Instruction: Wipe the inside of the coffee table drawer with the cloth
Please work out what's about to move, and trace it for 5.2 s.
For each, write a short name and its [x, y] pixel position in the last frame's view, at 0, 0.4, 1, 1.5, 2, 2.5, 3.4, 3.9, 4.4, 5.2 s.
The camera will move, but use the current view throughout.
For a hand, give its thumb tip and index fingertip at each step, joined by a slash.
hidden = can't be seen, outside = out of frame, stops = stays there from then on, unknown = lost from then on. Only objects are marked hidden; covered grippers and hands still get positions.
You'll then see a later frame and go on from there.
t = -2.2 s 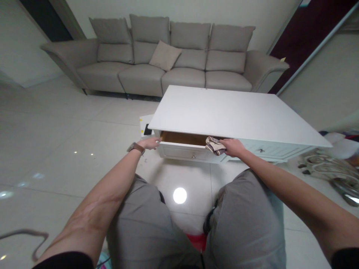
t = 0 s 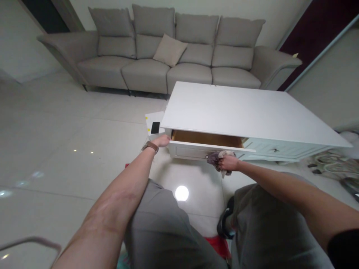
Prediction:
brown and cream patterned cloth: [220, 160] [207, 158] [189, 154] [194, 159] [236, 164] [217, 166] [206, 169] [176, 162] [215, 157] [227, 152]

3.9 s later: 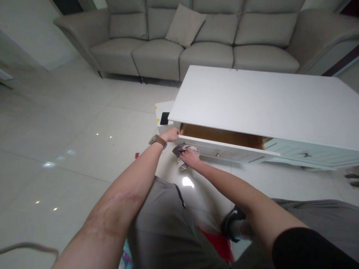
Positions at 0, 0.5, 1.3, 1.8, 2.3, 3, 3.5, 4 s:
brown and cream patterned cloth: [184, 155] [228, 156] [244, 152] [231, 148] [257, 150] [240, 151] [209, 145] [183, 141]
right hand: [182, 157]/[183, 158] [230, 160]/[225, 160] [252, 159]/[243, 148] [237, 156]/[232, 144] [260, 154]/[256, 145] [249, 155]/[238, 148] [219, 149]/[207, 144] [191, 142]/[180, 139]

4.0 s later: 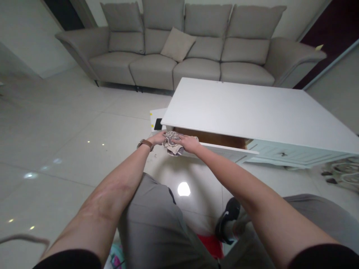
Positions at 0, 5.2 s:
brown and cream patterned cloth: [174, 143] [202, 140]
right hand: [182, 144]/[172, 141] [204, 137]/[204, 136]

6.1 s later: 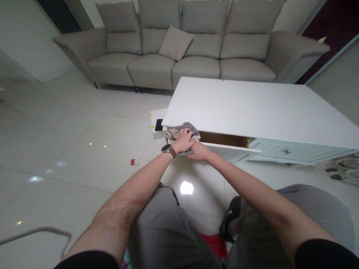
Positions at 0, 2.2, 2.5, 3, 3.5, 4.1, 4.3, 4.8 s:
brown and cream patterned cloth: [182, 135] hidden [205, 117] stops
right hand: [188, 156]/[185, 148] [235, 151]/[231, 134] [235, 153]/[231, 130] [235, 146]/[233, 128] [234, 137]/[235, 125] [234, 135]/[234, 125] [235, 137]/[232, 128] [219, 166]/[216, 145]

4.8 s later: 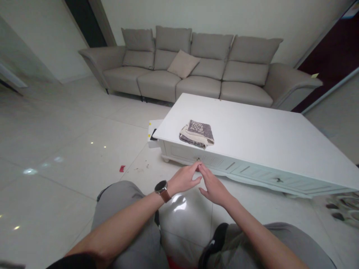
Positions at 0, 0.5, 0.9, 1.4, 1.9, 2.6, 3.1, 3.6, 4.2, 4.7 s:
left hand: [201, 178]/[205, 164] [196, 169]/[197, 170] [196, 168]/[197, 170] [195, 167]/[198, 171] [193, 166]/[200, 168] [194, 166]/[200, 169] [193, 167]/[200, 164] [193, 167]/[200, 167] [191, 168]/[199, 169] [191, 169]/[199, 170]
right hand: [200, 187]/[198, 165] [197, 186]/[192, 166] [197, 186]/[190, 167] [197, 186]/[190, 167] [197, 184]/[192, 164] [197, 185]/[191, 164] [196, 186]/[190, 166] [195, 187]/[189, 168] stops

